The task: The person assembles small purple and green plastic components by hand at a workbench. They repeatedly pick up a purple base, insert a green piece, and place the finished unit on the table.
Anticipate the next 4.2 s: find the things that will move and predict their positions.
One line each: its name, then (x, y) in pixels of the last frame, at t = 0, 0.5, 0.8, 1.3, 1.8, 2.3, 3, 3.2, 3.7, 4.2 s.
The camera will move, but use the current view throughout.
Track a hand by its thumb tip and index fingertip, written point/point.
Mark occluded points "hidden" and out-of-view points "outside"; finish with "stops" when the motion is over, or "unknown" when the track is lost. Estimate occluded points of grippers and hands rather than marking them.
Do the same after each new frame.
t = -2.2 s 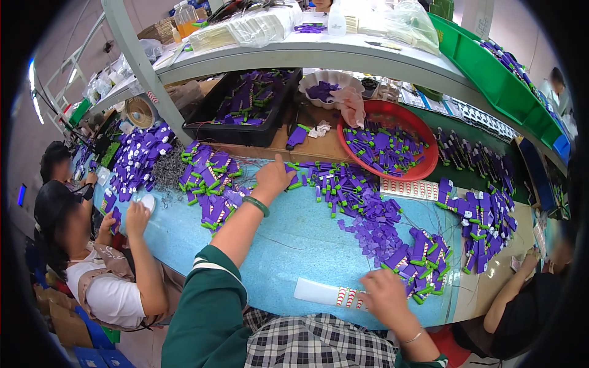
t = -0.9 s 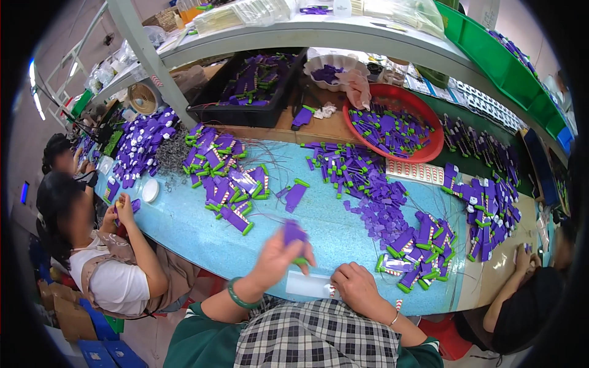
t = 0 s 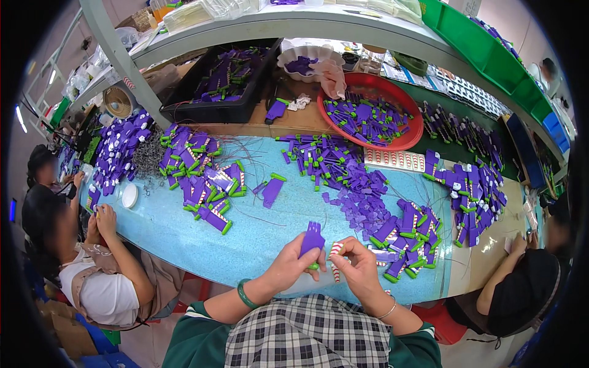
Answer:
purple toy body with green base: (312, 245) (319, 243) (319, 244) (321, 253) (331, 267) (322, 259) (333, 277) (337, 269) (339, 249) (328, 247)
thin purple insert with green tip: (260, 187) (260, 187) (260, 187) (260, 187) (260, 187) (260, 187) (260, 187) (260, 187) (261, 185) (312, 237)
red and white teeth sticker: (336, 248) (331, 248) (331, 249) (333, 255) (322, 269) hidden hidden hidden hidden hidden
left hand: (319, 253)/(324, 246) (320, 253)/(330, 235) (321, 258)/(330, 237) (329, 265)/(335, 252) (333, 263)/(331, 283) (318, 268)/(315, 267) (321, 278)/(322, 281) (325, 269)/(326, 266) (262, 190)/(260, 183) (307, 245)/(310, 232)
right hand: (332, 258)/(335, 256) (328, 256)/(333, 255) (327, 256)/(333, 257) (332, 258)/(340, 260) (319, 268)/(320, 260) (331, 251)/(327, 249) (336, 278)/(333, 293) (348, 266)/(347, 266) (341, 256)/(338, 242) (334, 256)/(335, 240)

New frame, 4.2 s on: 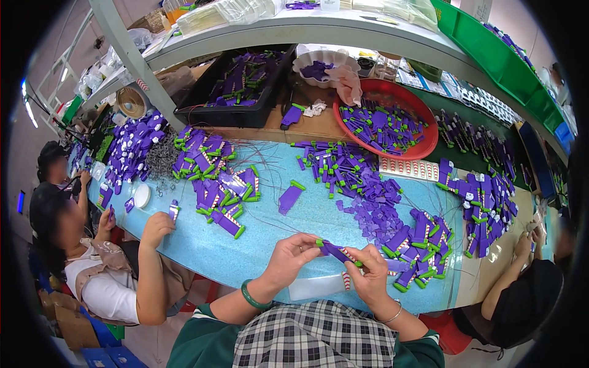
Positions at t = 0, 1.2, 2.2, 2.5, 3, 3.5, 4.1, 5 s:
purple toy body with green base: (340, 255) (305, 261) (334, 267) (337, 271) (324, 245) (385, 257) (394, 264) hidden
purple toy body with green base: (290, 198) (290, 198) (290, 198) (290, 198) (290, 198) (290, 198) (300, 218) (323, 257)
red and white teeth sticker: (347, 282) (347, 282) (347, 282) (347, 282) (347, 282) (347, 282) (343, 281) (339, 267)
small purple cap: hidden hidden (340, 261) (340, 266) (327, 241) hidden hidden hidden
left hand: (319, 253)/(322, 240) (317, 265)/(314, 264) (338, 272)/(338, 264) (339, 276)/(338, 272) (328, 244)/(332, 246) (341, 249)/(338, 241) (298, 218)/(301, 217) (333, 265)/(337, 262)
right hand: (345, 264)/(346, 249) (363, 239)/(363, 235) (342, 264)/(346, 260) (339, 269)/(346, 265) (337, 265)/(341, 244) (392, 247)/(397, 246) (345, 278)/(346, 273) (349, 267)/(353, 262)

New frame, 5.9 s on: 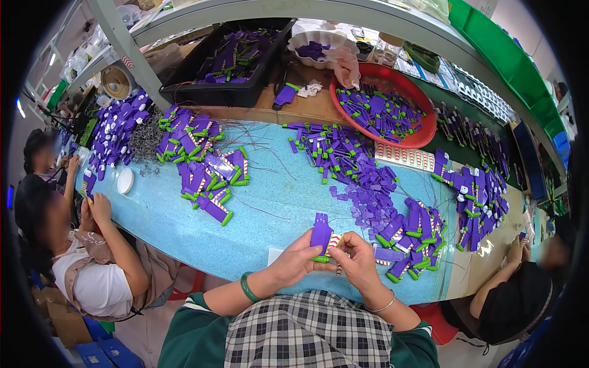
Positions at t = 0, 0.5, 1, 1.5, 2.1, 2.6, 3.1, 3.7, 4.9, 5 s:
purple toy body with green base: (321, 237) (322, 239) (327, 249) (335, 259) (327, 255) (333, 271) (359, 232) (327, 259) (317, 254) (318, 264)
thin purple insert with green tip: hidden hidden hidden hidden hidden hidden hidden (328, 246) (334, 271) hidden
red and white teeth sticker: (334, 242) (333, 245) (338, 251) (326, 263) hidden hidden hidden hidden (326, 254) (326, 265)
left hand: (322, 246)/(331, 231) (325, 253)/(333, 233) (331, 259)/(338, 248) (337, 256)/(338, 275) (321, 262)/(321, 263) (323, 270)/(327, 269) (339, 226)/(338, 219) (324, 245)/(328, 238) (323, 259)/(325, 254) (323, 272)/(325, 266)
right hand: (329, 250)/(333, 248) (328, 252)/(335, 249) (336, 251)/(345, 255) (323, 261)/(323, 248) (337, 242)/(336, 246) (330, 261)/(323, 272) (358, 243)/(359, 236) (339, 261)/(335, 250) (331, 273)/(332, 261) (335, 272)/(335, 262)

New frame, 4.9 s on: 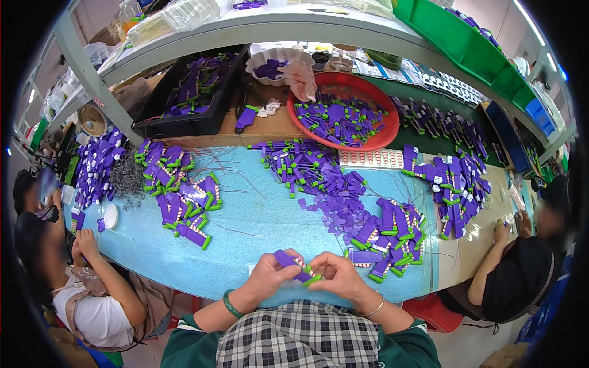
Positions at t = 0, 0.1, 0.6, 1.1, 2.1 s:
purple toy body with green base: (293, 266) (294, 275) (261, 251) (268, 244) (312, 269)
red and white teeth sticker: (302, 265) (302, 275) (270, 253) hidden hidden
small purple cap: hidden hidden (328, 223) (322, 232) (310, 264)
left hand: (300, 270)/(301, 265) (301, 282)/(302, 277) (266, 249)/(268, 244) (269, 239)/(275, 236) (318, 271)/(318, 273)
right hand: (310, 282)/(309, 271) (314, 281)/(312, 272) (335, 225)/(334, 224) (328, 232)/(324, 228) (313, 264)/(319, 260)

